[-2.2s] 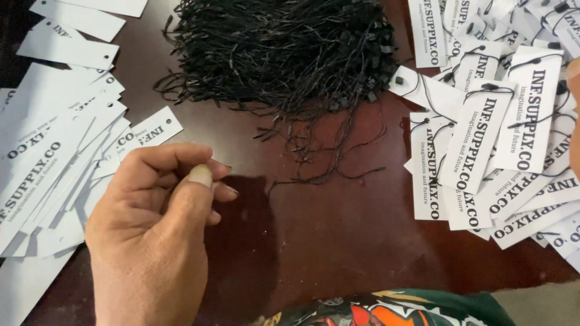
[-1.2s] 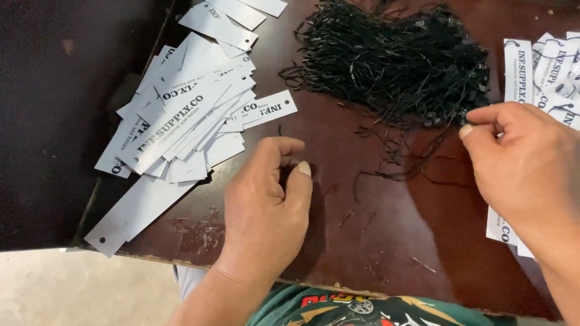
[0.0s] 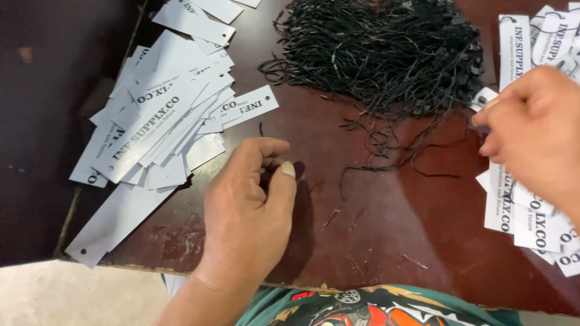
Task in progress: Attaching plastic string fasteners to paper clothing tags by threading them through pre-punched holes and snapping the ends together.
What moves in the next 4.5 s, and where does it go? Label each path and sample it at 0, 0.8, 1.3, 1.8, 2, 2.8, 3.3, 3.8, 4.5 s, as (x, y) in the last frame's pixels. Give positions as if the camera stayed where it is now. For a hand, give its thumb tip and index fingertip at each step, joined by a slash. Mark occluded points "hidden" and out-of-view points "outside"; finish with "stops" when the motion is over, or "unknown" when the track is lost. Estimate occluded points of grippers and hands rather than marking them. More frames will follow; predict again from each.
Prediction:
white printed paper tag: (150, 125) (150, 125) (150, 125) (150, 125) (150, 125) (150, 125) (150, 125) (157, 108) (151, 86)
black string fastener: (449, 140) (552, 47) outside (566, 89) (510, 123) (405, 154) (410, 149) (397, 165) (391, 165)
left hand: (283, 168)/(286, 152) (476, 100)/(477, 96) (441, 90)/(440, 104) (373, 92)/(387, 96) (392, 113)/(400, 110) (392, 142)/(398, 135) (263, 137)/(257, 126) (163, 124)/(129, 115) (130, 95)/(138, 102)
right hand: (499, 109)/(497, 110) outside/(570, 46) unknown

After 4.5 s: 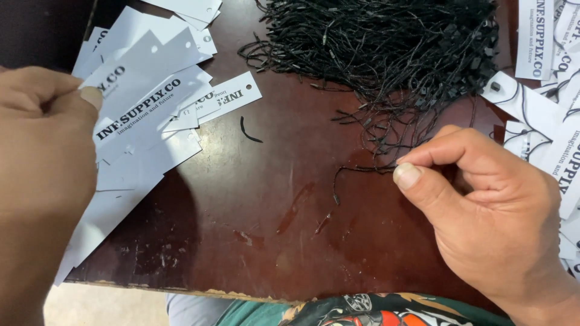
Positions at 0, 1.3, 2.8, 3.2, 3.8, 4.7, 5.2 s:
white printed paper tag: (113, 77) (366, 131) (443, 185) (442, 192) (445, 225) (485, 129) (565, 158)
black string fastener: (391, 166) hidden hidden hidden hidden (478, 93) (455, 128)
white printed paper tag: (159, 68) (146, 109) stops
left hand: (90, 88)/(102, 96) (347, 149)/(305, 155) (439, 144)/(438, 117) (443, 148)/(449, 127) (456, 149)/(448, 151) (365, 128)/(351, 158) (329, 134)/(310, 158)
right hand: (405, 167)/(408, 169) (440, 129)/(446, 143) unknown

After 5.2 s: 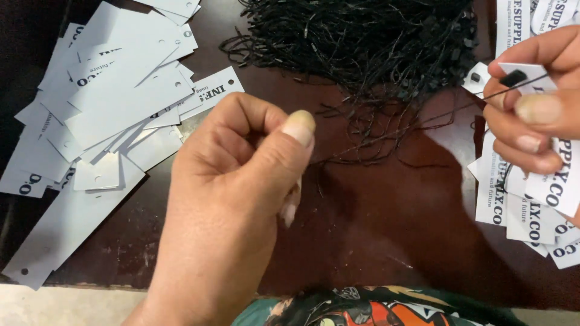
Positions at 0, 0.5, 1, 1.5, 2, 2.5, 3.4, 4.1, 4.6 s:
white printed paper tag: (546, 145) (527, 153) (463, 132) (452, 163) (468, 159) (473, 138) outside outside (579, 110)
black string fastener: (440, 118) (455, 122) (445, 129) (443, 119) (466, 131) (474, 98) outside outside (577, 86)
left hand: (312, 125)/(294, 149) (385, 170)/(373, 195) (396, 163)/(380, 178) (430, 149)/(410, 161) (456, 148)/(442, 146) (458, 131)/(440, 121) outside/(573, 107) (389, 152)/(389, 148) (296, 132)/(291, 131)
right hand: (512, 103)/(493, 70) (507, 78)/(452, 107) (450, 127)/(412, 104) (469, 130)/(432, 113) (460, 97)/(448, 104) (479, 106)/(498, 86) outside outside (467, 136)/(459, 136)

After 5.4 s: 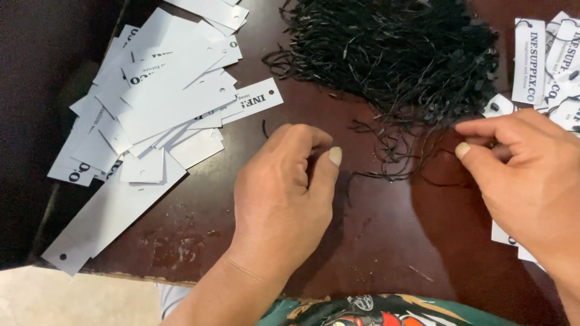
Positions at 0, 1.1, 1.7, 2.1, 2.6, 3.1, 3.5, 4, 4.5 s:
black string fastener: hidden hidden hidden (442, 147) (444, 146) (451, 129) (479, 135) (545, 114) outside
left hand: (327, 154)/(326, 154) (327, 156)/(326, 156) (329, 153)/(328, 155) (331, 153)/(330, 154) (332, 153)/(330, 153) (331, 151)/(331, 152) (414, 155)/(410, 117) (517, 128)/(503, 141) (458, 110)/(459, 115)
right hand: (473, 141)/(464, 125) (465, 126)/(470, 133) (489, 130)/(476, 119) (481, 128)/(489, 125) (483, 131)/(475, 123) (484, 131)/(476, 121) (508, 112)/(496, 117) outside/(571, 93) outside

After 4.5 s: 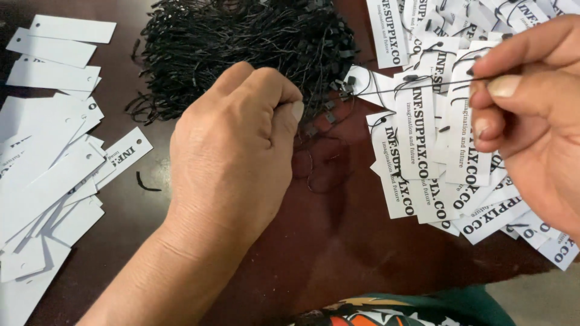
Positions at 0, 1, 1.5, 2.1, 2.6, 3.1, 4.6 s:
white printed paper tag: (43, 188) (43, 188) (43, 188) (43, 188) (77, 156) (98, 185) (266, 226)
black string fastener: (417, 87) (278, 200) (268, 191) (269, 180) (253, 181) (237, 177) (328, 227)
left hand: (289, 110)/(292, 114) (262, 206)/(274, 199) (238, 194)/(242, 192) (198, 158)/(181, 164) (97, 160)/(70, 147) (108, 172)/(111, 156) (254, 155)/(239, 174)
right hand: (497, 88)/(484, 68) (293, 181)/(266, 181) (278, 201)/(273, 195) (275, 180)/(278, 188) (259, 181)/(264, 194) (247, 174)/(243, 179) (292, 161)/(282, 152)

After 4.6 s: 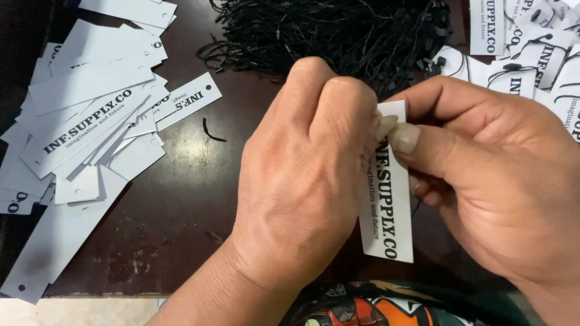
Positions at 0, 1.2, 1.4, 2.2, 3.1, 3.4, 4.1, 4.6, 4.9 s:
white printed paper tag: (387, 186) (388, 196) (390, 203) (391, 205) (542, 164) (531, 127) (503, 150) (503, 142) (497, 154)
black string fastener: (417, 205) (429, 190) (429, 191) (426, 209) (374, 114) (421, 95) (399, 115) (397, 118) (398, 128)
left hand: (367, 113)/(352, 130) (384, 121)/(405, 105) (398, 118)/(404, 117) (367, 121)/(351, 135) (207, 120)/(195, 128) (274, 144)/(268, 164) (294, 141)/(293, 165) (307, 146)/(292, 134) (332, 157)/(337, 141)
right hand: (389, 131)/(376, 120) (402, 108)/(413, 115) (401, 115)/(410, 122) (422, 136)/(371, 149) (518, 107)/(511, 75) (532, 73)/(520, 73) (501, 98)/(442, 90) (479, 137)/(492, 94) (498, 120)/(448, 111)

